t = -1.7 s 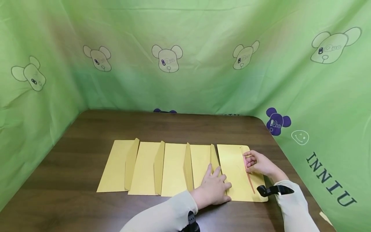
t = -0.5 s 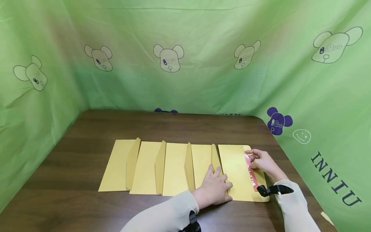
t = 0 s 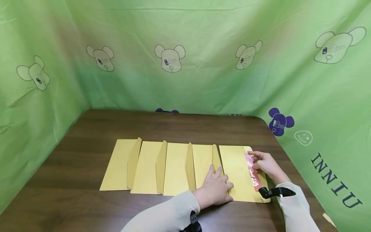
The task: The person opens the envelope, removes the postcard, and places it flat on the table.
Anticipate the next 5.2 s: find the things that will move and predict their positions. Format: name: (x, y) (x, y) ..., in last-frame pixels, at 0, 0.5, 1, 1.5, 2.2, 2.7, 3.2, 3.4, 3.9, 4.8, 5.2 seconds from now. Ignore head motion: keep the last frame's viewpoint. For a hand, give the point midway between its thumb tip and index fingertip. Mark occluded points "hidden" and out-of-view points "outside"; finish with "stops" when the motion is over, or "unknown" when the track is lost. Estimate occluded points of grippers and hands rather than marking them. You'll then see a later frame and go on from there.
red postcard with Chinese characters: (253, 173) (256, 172) (259, 172) (261, 174) (266, 167) (259, 158) (253, 149) (254, 147) (251, 146) (247, 132) (241, 128)
right hand: (261, 161) (268, 161) (275, 161) (280, 163) (288, 158) (280, 147) (276, 140) (275, 137) (273, 136) (268, 130) (262, 126)

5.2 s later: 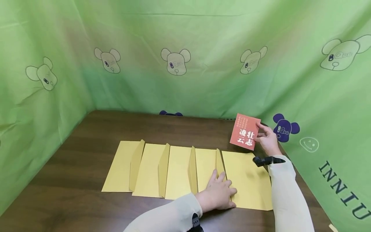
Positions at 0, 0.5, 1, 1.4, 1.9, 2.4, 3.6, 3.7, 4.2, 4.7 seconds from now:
yellow envelope: (210, 171) (210, 171) (210, 171) (210, 171) (210, 171) (210, 171) (210, 171) (210, 171) (213, 177) (214, 178)
red postcard with Chinese characters: (245, 132) (237, 133) (237, 135) stops
left hand: (247, 199) (247, 200) (246, 199) (246, 200) (245, 199) (247, 194) (218, 189) stops
right hand: (266, 131) (257, 132) (257, 134) (257, 135) (257, 134) (259, 133) (225, 171) (224, 174) (231, 178) (238, 180)

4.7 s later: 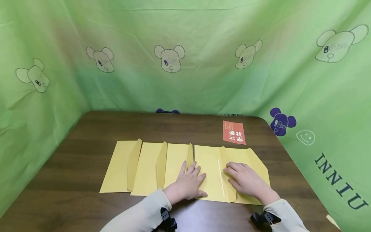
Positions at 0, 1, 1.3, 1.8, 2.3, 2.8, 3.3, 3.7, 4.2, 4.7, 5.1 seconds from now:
right hand: (236, 175) (232, 173) (231, 173) (233, 174) (229, 175) (230, 171) (228, 168) (229, 168) (229, 168) (228, 165) (229, 163)

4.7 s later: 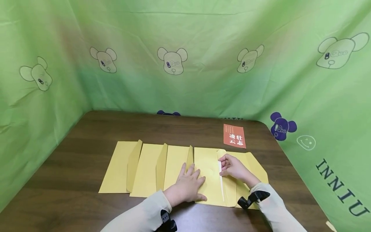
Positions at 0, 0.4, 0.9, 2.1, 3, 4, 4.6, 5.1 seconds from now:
white TIME WILL TELL postcard: (221, 180) (222, 179) (225, 177) (227, 174) (230, 169) (232, 160) (222, 149) (215, 141)
right hand: (229, 169) (229, 167) (235, 163) (239, 160) (246, 155) (251, 148) (242, 138) (235, 130)

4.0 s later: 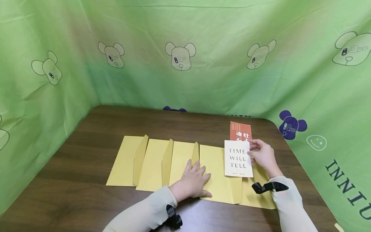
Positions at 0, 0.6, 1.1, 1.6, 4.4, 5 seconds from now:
white TIME WILL TELL postcard: (238, 159) (229, 147) (222, 139) (218, 134) (215, 134) (215, 134)
right hand: (258, 147) (249, 136) (242, 128) (239, 123) (234, 129) (234, 128)

